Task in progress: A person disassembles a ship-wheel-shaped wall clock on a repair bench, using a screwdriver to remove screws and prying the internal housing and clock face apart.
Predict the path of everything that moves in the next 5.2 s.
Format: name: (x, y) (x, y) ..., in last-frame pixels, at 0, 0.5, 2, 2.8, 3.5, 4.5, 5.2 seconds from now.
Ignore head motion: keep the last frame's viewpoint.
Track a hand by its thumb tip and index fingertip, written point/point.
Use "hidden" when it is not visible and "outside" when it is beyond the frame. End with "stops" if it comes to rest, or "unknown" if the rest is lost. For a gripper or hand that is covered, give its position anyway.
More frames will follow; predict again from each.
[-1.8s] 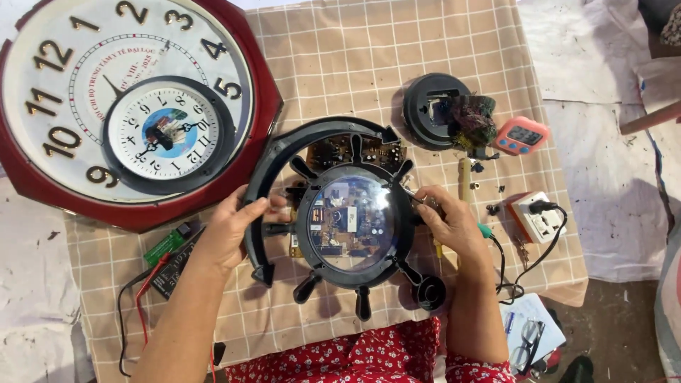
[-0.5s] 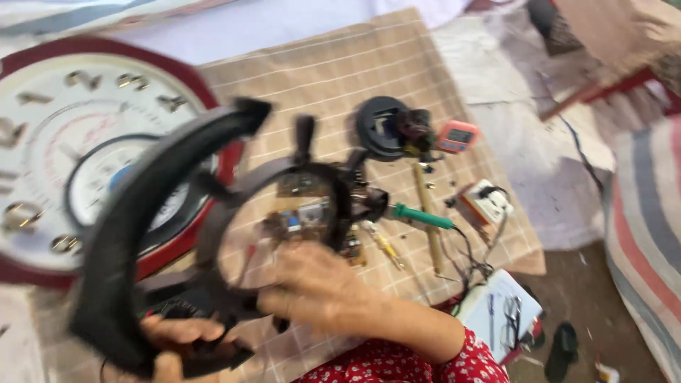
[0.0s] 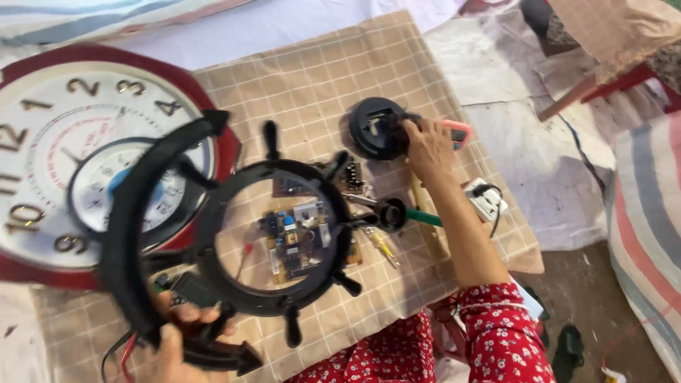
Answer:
black ship-wheel and anchor clock frame: (253, 238) (336, 263) (321, 261) (271, 217) (227, 129) (228, 136) (228, 136)
dark crumpled cleaning rag: (406, 132) (322, 229) (353, 224) (347, 338) (386, 286) (324, 298) (323, 298)
left hand: (167, 330)/(164, 299) (251, 321)/(257, 290) (238, 315)/(246, 284) (188, 308)/(186, 275) (163, 176)/(163, 166) (121, 272)/(115, 244) (290, 317)/(295, 297)
right hand: (414, 147)/(410, 121) (340, 242)/(317, 230) (371, 240)/(363, 244) (368, 327)/(360, 331) (411, 275)/(394, 282) (353, 298)/(322, 294) (380, 180)/(369, 173)

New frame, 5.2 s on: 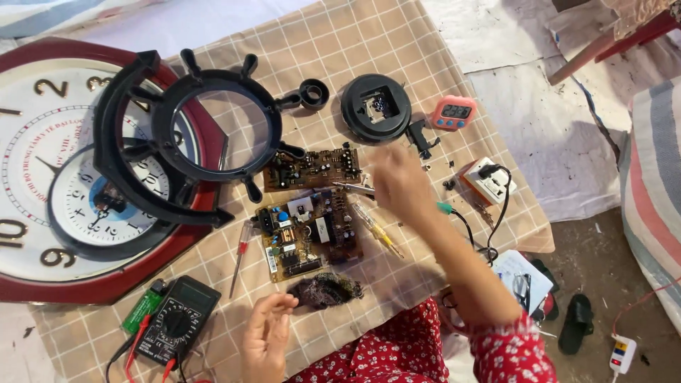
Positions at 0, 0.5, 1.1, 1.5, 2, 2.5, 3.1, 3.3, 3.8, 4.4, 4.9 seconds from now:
small round white clock face: (112, 199) (112, 199) (112, 199) (112, 199) (114, 201) (44, 225) (152, 249) (222, 256) (306, 250) (304, 264) (264, 258)
round black cover with square opening: (376, 107) (381, 95) (298, 297) (348, 258) (352, 254) (358, 245) (360, 223) (379, 218) (319, 272) (383, 245) (411, 218)
left hand: (287, 319)/(291, 298) (275, 328)/(274, 303) (258, 292)/(271, 276) (191, 298)/(194, 282) (86, 230)/(15, 235) outside (104, 310)/(99, 270) (183, 307)/(180, 273) (270, 293)/(284, 276) (255, 303)/(273, 278) (210, 304)/(225, 259)
right hand: (374, 168)/(362, 162) (380, 137)/(379, 120) (341, 298)/(308, 292) (357, 288)/(333, 274) (379, 283)/(356, 270) (393, 271)/(371, 252) (373, 271)/(374, 240) (376, 268)/(385, 240) (330, 316)/(330, 299) (417, 291)/(412, 262) (444, 203)/(444, 197)

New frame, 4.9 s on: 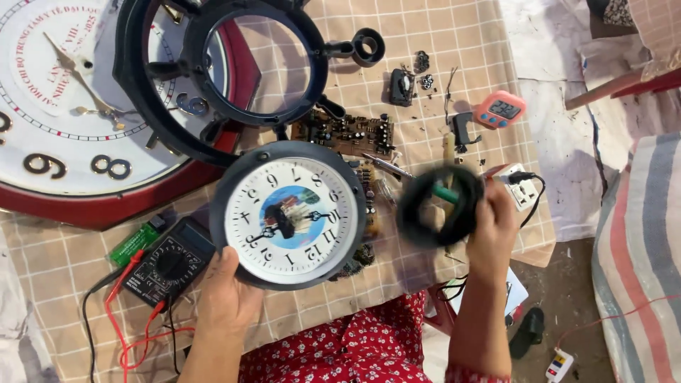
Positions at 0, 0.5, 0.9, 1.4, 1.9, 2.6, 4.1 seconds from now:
black ship-wheel and anchor clock frame: (240, 62) (240, 62) (240, 62) (249, 68) (340, 167) (342, 217) (326, 212)
small round white clock face: (287, 216) (277, 219) (278, 227) (261, 249) (166, 294) (255, 237) (352, 217)
round black cover with square opening: (441, 206) (427, 133) stops
left hand: (233, 253)/(246, 208) (219, 257)/(234, 218) (208, 259)/(234, 220) (186, 282)/(214, 245) (137, 344)/(124, 334) (225, 280)/(200, 240) (288, 235)/(276, 206)
right hand: (480, 199)/(479, 192) (448, 164)/(449, 148) (347, 98)/(343, 84) (317, 81)/(311, 78) (396, 233)/(397, 203) (389, 262)/(399, 262) (398, 202)/(403, 173)

